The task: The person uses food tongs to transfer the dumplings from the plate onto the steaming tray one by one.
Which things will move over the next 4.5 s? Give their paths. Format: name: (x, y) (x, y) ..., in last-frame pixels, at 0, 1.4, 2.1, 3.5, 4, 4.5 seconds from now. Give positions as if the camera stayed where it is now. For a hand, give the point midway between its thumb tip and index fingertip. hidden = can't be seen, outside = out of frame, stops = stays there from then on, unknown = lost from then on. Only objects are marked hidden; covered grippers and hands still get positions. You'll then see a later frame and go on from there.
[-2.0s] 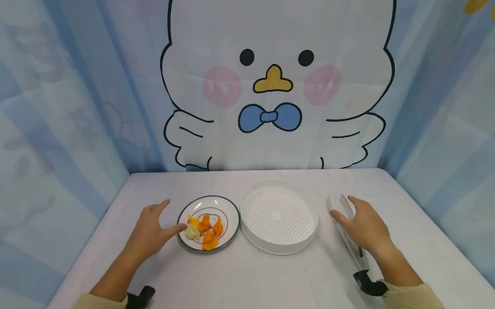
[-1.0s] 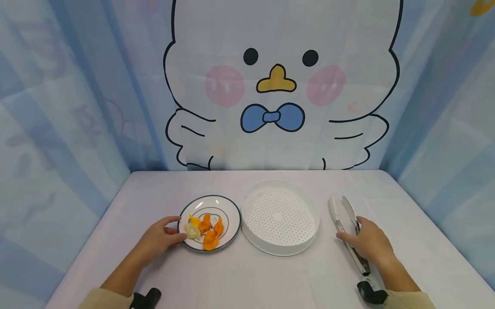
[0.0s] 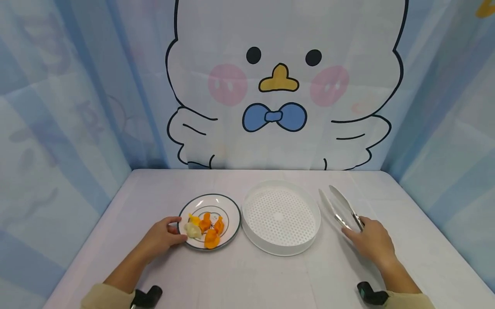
metal food tongs: (349, 221) (284, 220) (254, 236) (243, 237) (245, 233) (263, 217)
orange dumpling: (220, 226) (220, 226) (220, 226) (219, 222) (215, 217) (230, 196)
right hand: (352, 223) (294, 226) (265, 242) (252, 243) (255, 238) (272, 222)

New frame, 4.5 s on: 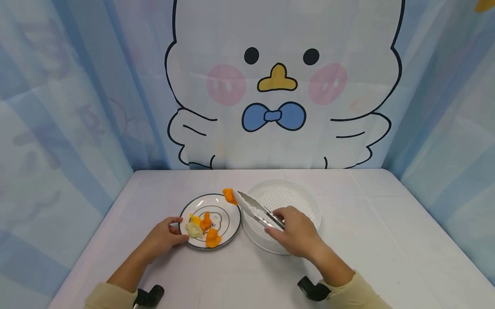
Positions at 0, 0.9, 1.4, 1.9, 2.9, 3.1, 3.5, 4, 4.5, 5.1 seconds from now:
metal food tongs: (262, 215) (294, 210) (295, 210) (288, 208) (247, 240) (243, 243) (237, 247) (239, 246) (244, 243) (246, 242)
orange dumpling: (230, 196) (266, 193) stops
orange dumpling: (213, 239) (213, 239) (213, 239) (213, 239) (213, 239) (213, 239) (214, 237) (217, 233) (221, 230) (221, 226)
right hand: (272, 221) (302, 215) (303, 215) (296, 215) (257, 246) (255, 248) (248, 254) (251, 252) (255, 248) (257, 249)

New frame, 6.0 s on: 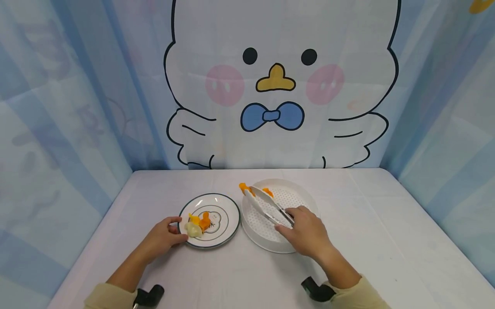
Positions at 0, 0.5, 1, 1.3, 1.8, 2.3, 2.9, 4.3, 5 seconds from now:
metal food tongs: (273, 211) (298, 208) (300, 210) (300, 208) (280, 212) (257, 224) (237, 231) (231, 234) (232, 234)
orange dumpling: (247, 189) (276, 186) (278, 191) (279, 195) stops
right hand: (282, 219) (306, 214) (309, 216) (308, 214) (288, 218) (265, 230) (248, 237) (242, 243) (244, 242)

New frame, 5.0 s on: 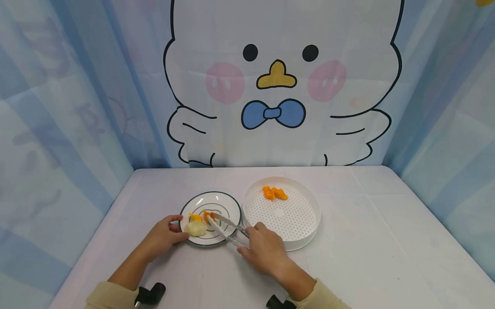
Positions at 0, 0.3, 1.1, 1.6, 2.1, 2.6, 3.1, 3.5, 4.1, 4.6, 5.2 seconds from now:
metal food tongs: (233, 233) (234, 232) (251, 220) (269, 206) (282, 210) (281, 211) (281, 211) (281, 209) (265, 217) (239, 230) (230, 238)
orange dumpling: (208, 217) (208, 216) (220, 200) (241, 185) (257, 189) (257, 192) (257, 194) (259, 199) stops
right hand: (244, 240) (246, 238) (259, 225) (276, 214) (290, 215) (290, 218) (290, 218) (289, 216) (273, 222) (254, 235) (242, 242)

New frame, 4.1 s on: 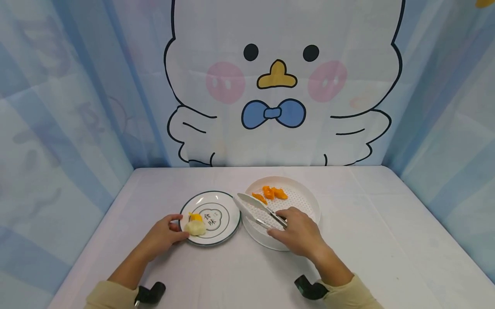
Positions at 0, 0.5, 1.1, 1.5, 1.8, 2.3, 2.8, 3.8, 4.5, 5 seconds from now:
metal food tongs: (265, 216) (239, 229) (230, 238) (228, 239) (230, 238) (233, 236) (245, 223) (293, 210) (311, 210) (314, 210)
pale white dumpling: (196, 228) (196, 228) (196, 228) (196, 228) (193, 226) (196, 223) (208, 205) (262, 185) (284, 185) (289, 191)
right hand: (273, 222) (254, 235) (242, 242) (241, 243) (241, 242) (244, 240) (255, 228) (301, 217) (319, 217) (322, 217)

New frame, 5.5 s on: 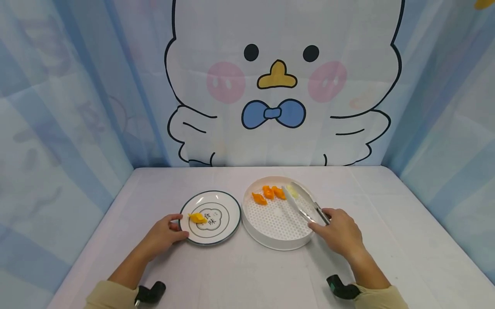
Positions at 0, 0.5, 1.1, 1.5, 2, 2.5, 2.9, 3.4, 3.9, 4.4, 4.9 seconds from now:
metal food tongs: (309, 209) (293, 209) (266, 215) (249, 221) (234, 225) (227, 226) (223, 226) (221, 226) (222, 226) (230, 220) (245, 214)
yellow dumpling: (198, 219) (198, 219) (198, 219) (198, 219) (198, 219) (198, 219) (198, 219) (198, 219) (198, 216) (205, 206) (218, 199)
right hand: (316, 216) (301, 217) (276, 223) (260, 226) (246, 229) (238, 230) (235, 231) (233, 233) (234, 231) (241, 223) (255, 220)

